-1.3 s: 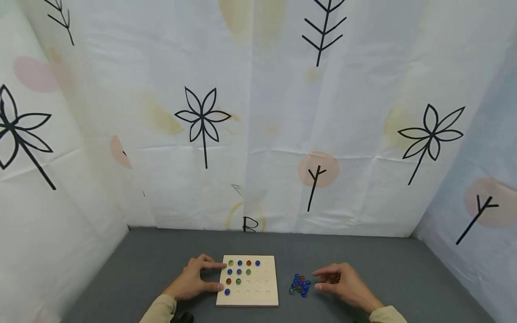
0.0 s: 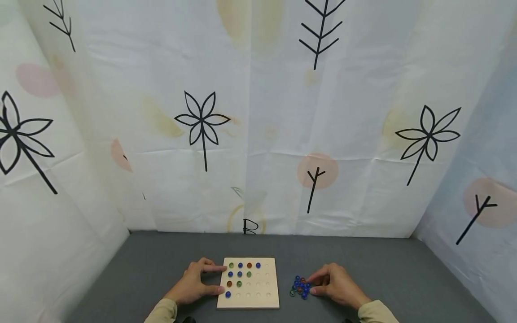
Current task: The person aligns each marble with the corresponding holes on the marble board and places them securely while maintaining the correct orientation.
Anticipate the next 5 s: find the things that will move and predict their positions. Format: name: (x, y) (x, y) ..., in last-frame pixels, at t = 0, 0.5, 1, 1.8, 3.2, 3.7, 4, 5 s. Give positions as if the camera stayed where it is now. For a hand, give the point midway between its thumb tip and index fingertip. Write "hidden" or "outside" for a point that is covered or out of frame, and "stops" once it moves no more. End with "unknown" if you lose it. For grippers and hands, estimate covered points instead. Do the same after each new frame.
blue glass marble: (308, 285) (310, 283) (304, 274) (278, 271) (260, 271) (251, 278) (248, 283) (238, 293)
right hand: (308, 291) (308, 288) (302, 278) (276, 275) (258, 276) (249, 283) (245, 289) (236, 299)

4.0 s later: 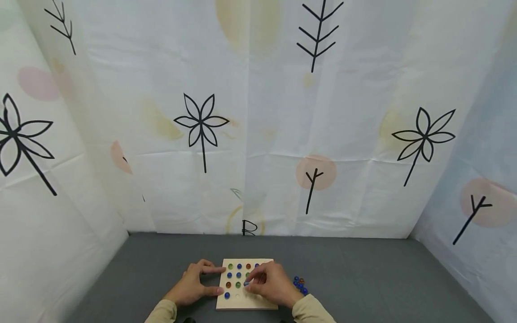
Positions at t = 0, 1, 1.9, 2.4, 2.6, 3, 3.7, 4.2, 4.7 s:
blue glass marble: (246, 284) (237, 294) stops
right hand: (244, 290) (235, 299) (235, 300) (244, 297) (252, 295) (265, 292) (291, 292) (299, 299) (302, 305)

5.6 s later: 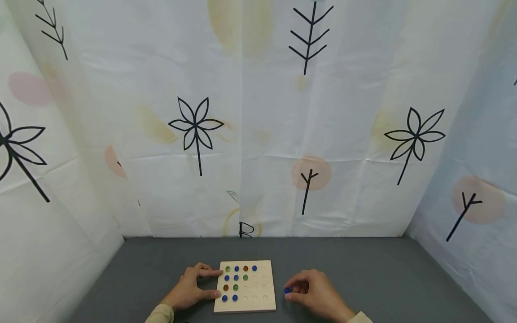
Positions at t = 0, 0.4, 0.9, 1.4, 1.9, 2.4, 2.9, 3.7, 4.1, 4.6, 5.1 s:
blue glass marble: (288, 291) (272, 287) (259, 281) (247, 278) (244, 277) (245, 280) (245, 284) stops
right hand: (284, 297) (269, 293) (256, 287) (244, 284) (240, 282) (242, 286) (241, 290) (242, 292) (242, 292) (245, 291) (270, 283)

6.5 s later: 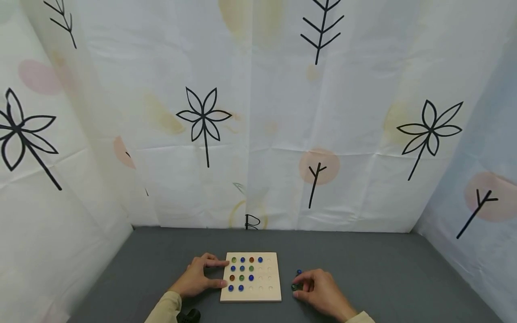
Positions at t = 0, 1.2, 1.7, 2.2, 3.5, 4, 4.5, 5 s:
green glass marble: (294, 287) (277, 282) (263, 286) (257, 288) (253, 286) stops
right hand: (292, 294) (274, 289) (260, 291) (253, 294) (250, 292) stops

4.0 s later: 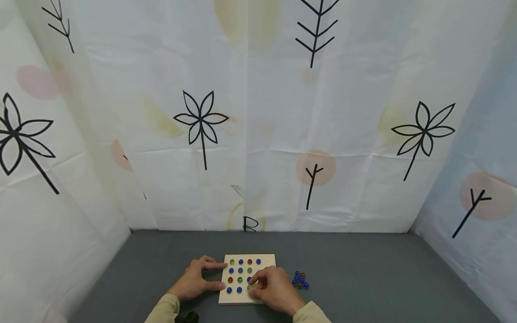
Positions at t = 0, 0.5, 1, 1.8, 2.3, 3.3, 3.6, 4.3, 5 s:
blue glass marble: (306, 285) (306, 285) (306, 285) (306, 285) (306, 285) (306, 285) (306, 285) (306, 286) (295, 277)
right hand: (247, 294) (247, 295) (247, 295) (266, 290) (280, 288) (302, 291) (304, 292) (304, 293) (291, 283)

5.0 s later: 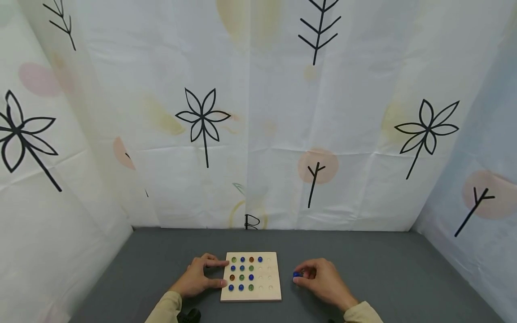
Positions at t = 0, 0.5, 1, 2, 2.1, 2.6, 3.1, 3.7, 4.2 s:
blue glass marble: (296, 275) (281, 270) (271, 272) (264, 270) (264, 270) (264, 270) (262, 269) stops
right hand: (293, 281) (278, 277) (268, 278) (260, 275) (260, 275) (260, 276) (259, 275) stops

